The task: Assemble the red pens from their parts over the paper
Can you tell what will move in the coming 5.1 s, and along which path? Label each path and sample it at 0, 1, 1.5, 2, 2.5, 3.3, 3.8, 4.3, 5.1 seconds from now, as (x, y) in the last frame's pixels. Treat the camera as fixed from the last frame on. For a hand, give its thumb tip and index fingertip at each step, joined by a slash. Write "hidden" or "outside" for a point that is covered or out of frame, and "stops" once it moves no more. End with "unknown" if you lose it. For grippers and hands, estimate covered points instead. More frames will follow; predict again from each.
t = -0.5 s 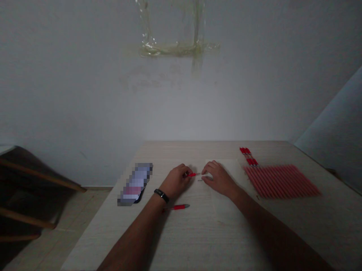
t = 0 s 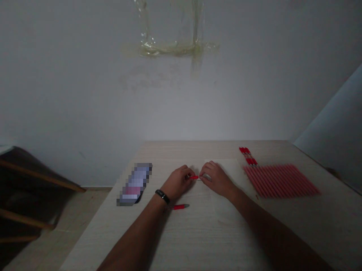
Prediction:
red rubber grip sleeve: (195, 178) (197, 178) (196, 178) (198, 176) (199, 175) stops

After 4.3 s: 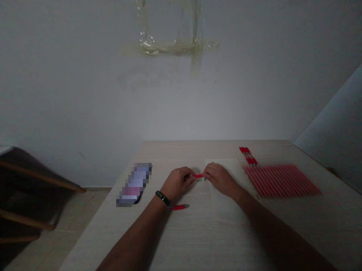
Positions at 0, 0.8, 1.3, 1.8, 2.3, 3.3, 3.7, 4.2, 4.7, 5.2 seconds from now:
clear pen barrel with red clip: (193, 176) (192, 176) (194, 178) (188, 174) (182, 167) (189, 174) (187, 174) (181, 171) (184, 173) (189, 174)
red rubber grip sleeve: (199, 176) (201, 174) (203, 176) (209, 170) (193, 181) stops
red ink refill: hidden hidden hidden (196, 172) (187, 164) (196, 173) (201, 171) (201, 173) (199, 177) (199, 177)
left hand: (195, 177)/(195, 178) (195, 177)/(196, 178) (196, 179)/(196, 177) (189, 175)/(188, 178) (182, 168)/(182, 170) (190, 177)/(191, 179) (188, 175)/(189, 176) (183, 171)/(188, 168) (187, 173)/(192, 167) (194, 177)/(198, 167)
right hand: (204, 174)/(205, 178) (206, 176)/(205, 175) (202, 179)/(201, 178) (208, 171)/(208, 171) (193, 183)/(196, 181) (205, 174)/(204, 173) (209, 170)/(209, 171) (207, 172)/(208, 174) (207, 176)/(206, 177) (204, 174)/(204, 174)

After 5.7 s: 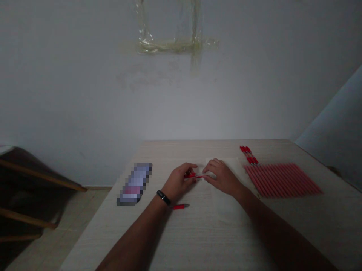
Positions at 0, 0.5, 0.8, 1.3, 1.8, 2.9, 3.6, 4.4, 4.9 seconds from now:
clear pen barrel with red clip: (191, 175) (192, 185) (192, 185) (195, 184) (194, 188) (192, 186) (194, 192) stops
left hand: (195, 179)/(198, 168) (194, 190)/(196, 187) (194, 190)/(196, 188) (196, 189)/(200, 186) (194, 193)/(197, 190) (198, 191)/(198, 190) (192, 186)/(193, 187) (178, 167)/(177, 170) (180, 171)/(180, 171)
right hand: (204, 176)/(204, 174) (206, 191)/(205, 189) (206, 191)/(206, 190) (205, 190)/(206, 189) (207, 189)/(206, 189) (211, 185)/(210, 185) (209, 185)/(209, 185) (218, 169)/(219, 171) (219, 169)/(220, 170)

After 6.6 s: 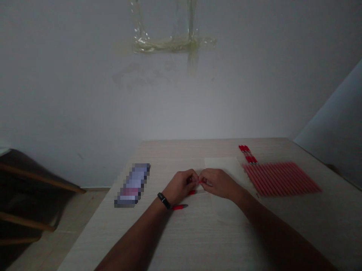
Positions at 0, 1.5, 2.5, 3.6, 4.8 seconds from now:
clear pen barrel with red clip: (193, 192) (192, 180) (189, 178) stops
red rubber grip sleeve: (191, 181) (191, 181) (191, 181) (198, 177) (199, 175)
left hand: (198, 184)/(197, 184) (196, 181)/(196, 181) (188, 183)/(189, 179) (192, 179)/(193, 178) (195, 179)/(194, 184)
right hand: (204, 184)/(202, 184) (204, 178)/(199, 174) (204, 178)/(202, 178) (202, 175)/(204, 176) (204, 171)/(206, 176)

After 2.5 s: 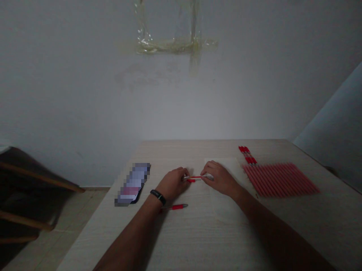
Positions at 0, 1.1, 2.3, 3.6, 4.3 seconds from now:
red rubber grip sleeve: (191, 181) (198, 177) stops
left hand: (188, 183)/(189, 179) (193, 179)/(193, 177) (195, 179)/(194, 184) (196, 180)/(194, 185) (196, 177)/(195, 182)

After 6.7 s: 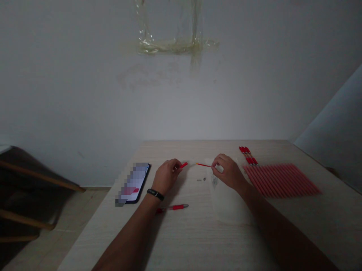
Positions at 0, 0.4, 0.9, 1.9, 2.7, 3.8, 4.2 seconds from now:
clear pen barrel with red clip: (179, 168) (179, 169) (189, 177) stops
red rubber grip sleeve: (184, 165) (184, 167) (196, 175) stops
red ink refill: (205, 165) (204, 167) (202, 174) hidden hidden hidden hidden
small metal spring: (199, 180) (199, 180) (199, 180) (202, 172) (201, 175) hidden hidden
left hand: (180, 169)/(180, 168) (180, 170)/(181, 170) (194, 178)/(195, 175) (189, 175)/(192, 175) stops
right hand: (215, 167)/(215, 169) (215, 167)/(214, 168) (202, 175)/(204, 175) (206, 172)/(206, 173) (203, 176)/(203, 176) (204, 176)/(204, 174) (207, 172)/(206, 171)

